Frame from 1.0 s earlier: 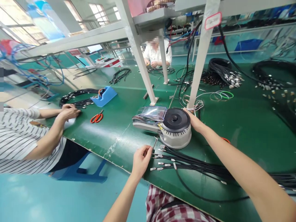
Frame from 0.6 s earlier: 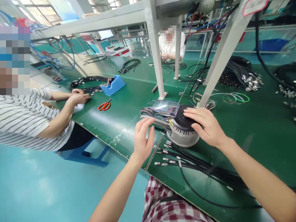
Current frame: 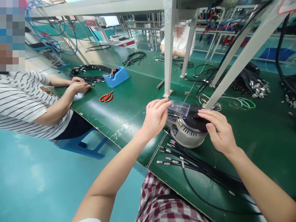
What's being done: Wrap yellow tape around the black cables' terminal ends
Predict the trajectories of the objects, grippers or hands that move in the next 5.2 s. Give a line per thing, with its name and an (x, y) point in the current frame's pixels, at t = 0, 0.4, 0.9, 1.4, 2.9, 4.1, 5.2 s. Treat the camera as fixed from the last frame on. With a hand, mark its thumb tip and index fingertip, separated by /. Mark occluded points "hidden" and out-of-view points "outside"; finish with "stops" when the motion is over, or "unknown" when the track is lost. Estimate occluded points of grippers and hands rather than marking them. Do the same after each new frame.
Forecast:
black cable with metal terminal: (189, 181) (189, 181) (189, 181) (189, 181) (193, 187) (184, 166) (193, 175)
piece of yellow tape: hidden hidden hidden (185, 129) (203, 181) hidden (211, 174)
left hand: (166, 109)/(174, 104) (162, 106)/(168, 103) (149, 122)/(153, 125) (142, 120)/(147, 126) (206, 179)/(204, 178) (195, 174)/(193, 172) (207, 188)/(203, 184)
right hand: (207, 124)/(199, 115) (213, 125)/(205, 117) (213, 133)/(210, 126) (186, 136)/(190, 128) (201, 175)/(212, 167) (204, 176)/(202, 177) (209, 179)/(210, 173)

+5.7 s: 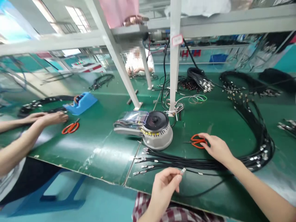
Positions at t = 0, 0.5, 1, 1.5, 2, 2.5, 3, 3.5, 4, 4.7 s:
orange-handled scissors: (197, 141) (200, 143) (203, 155) (209, 170) (216, 178) (220, 186) (220, 193) (220, 194) (218, 195) (194, 144)
black cable with metal terminal: (181, 175) (183, 170) (184, 171) (183, 170) (188, 175) (191, 182) (190, 186) (189, 186) (189, 186) (169, 174)
left hand: (182, 174)/(181, 174) (184, 168)/(184, 172) (187, 171)/(185, 176) (185, 170)/(184, 174) (192, 178)/(193, 176) (197, 184)/(196, 183) (196, 190)/(196, 187) (195, 191)/(196, 188) (194, 191)/(194, 188) (171, 172)/(172, 168)
right hand: (203, 141)/(199, 134) (206, 147)/(201, 139) (204, 157)/(205, 145) (203, 177)/(204, 152) (215, 186)/(207, 165) (213, 189)/(209, 170) (221, 199)/(213, 188) (225, 202)/(211, 189) (219, 203)/(209, 190) (199, 145)/(189, 135)

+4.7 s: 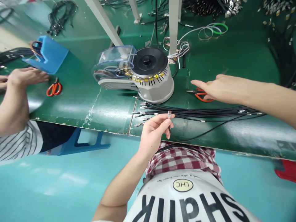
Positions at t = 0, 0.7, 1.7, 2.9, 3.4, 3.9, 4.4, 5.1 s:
piece of yellow tape: hidden (181, 116) (171, 123) stops
left hand: (172, 121)/(173, 117) (172, 124)/(172, 122) (174, 127)/(172, 120) (169, 119)/(170, 119) stops
right hand: (206, 95)/(195, 84) (182, 116)/(181, 116) (170, 126)/(174, 126) (171, 121)/(175, 124) (170, 123)/(174, 125) (170, 124)/(175, 125) stops

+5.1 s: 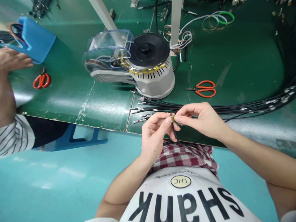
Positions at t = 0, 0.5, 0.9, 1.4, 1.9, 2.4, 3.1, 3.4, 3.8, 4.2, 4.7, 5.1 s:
black cable with metal terminal: (173, 125) (173, 123) (173, 124) (174, 123) (174, 122) (173, 122) (171, 122) (171, 123) (157, 136) (175, 146) stops
black cable with metal terminal: hidden hidden hidden hidden hidden hidden hidden hidden (178, 116) (167, 124) (161, 121) (170, 125)
left hand: (171, 118)/(173, 118) (177, 124)/(172, 127) (177, 124)/(175, 129) (176, 125)/(178, 128) (176, 124)/(178, 129) (178, 125)/(172, 127) (173, 123)/(174, 127) (173, 123)/(172, 126) (157, 128)/(162, 129) (151, 134)/(149, 127) (163, 122)/(164, 122) (168, 122)/(168, 124)
right hand: (173, 121)/(177, 124) (173, 121)/(176, 123) (173, 123)/(175, 123) (174, 122)/(174, 121) (174, 121)/(174, 121) (172, 121)/(176, 123) (173, 113)/(171, 117) (169, 120)/(170, 121) (177, 116)/(178, 116) (180, 129)/(183, 129) (191, 125)/(191, 124) (208, 93)/(203, 86)

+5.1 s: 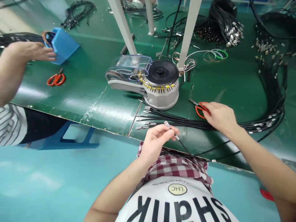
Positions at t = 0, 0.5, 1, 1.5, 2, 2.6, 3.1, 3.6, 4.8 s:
orange-handled scissors: (201, 109) (235, 132) (242, 154) (227, 157) (227, 159) (224, 158) (221, 158) (222, 158) (208, 108)
black cable with metal terminal: (174, 134) (195, 138) (196, 141) (199, 148) (199, 151) (198, 151) (197, 151) (196, 151) (176, 132)
left hand: (173, 131)/(173, 133) (199, 141)/(199, 140) (199, 143)/(202, 141) (199, 150)/(205, 149) (199, 152)/(205, 151) (197, 153)/(202, 151) (196, 152)/(202, 151) (196, 152)/(201, 152) (178, 134)/(180, 131)
right hand: (205, 111)/(201, 105) (231, 137)/(225, 136) (245, 154)/(227, 161) (222, 158)/(231, 160) (224, 158)/(241, 163) (223, 159)/(237, 163) (219, 157)/(234, 160) (220, 157)/(235, 159) (212, 112)/(212, 110)

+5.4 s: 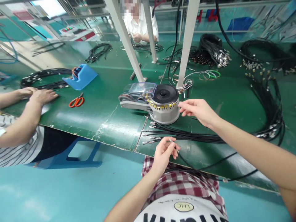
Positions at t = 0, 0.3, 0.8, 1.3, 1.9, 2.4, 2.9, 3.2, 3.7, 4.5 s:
black cable with metal terminal: (176, 149) (176, 150) (177, 151) (178, 151) (180, 153) (182, 156) stops
piece of yellow tape: (172, 105) (172, 105) (172, 106) (172, 106) (182, 145) (182, 148) stops
left hand: (175, 142)/(175, 141) (175, 142)/(175, 144) (175, 142)/(175, 144) (176, 142)/(176, 144) (181, 148)/(177, 141) (182, 151)/(183, 140) (183, 151)/(183, 141) (183, 152)/(184, 141) (183, 152)/(183, 140) (181, 148)/(183, 141)
right hand: (179, 104)/(179, 108) (172, 99)/(172, 108) (174, 107)/(175, 107) (174, 105)/(174, 108) (183, 147)/(185, 146) (183, 149)/(186, 152) (184, 149)/(186, 152) (184, 149)/(186, 152) stops

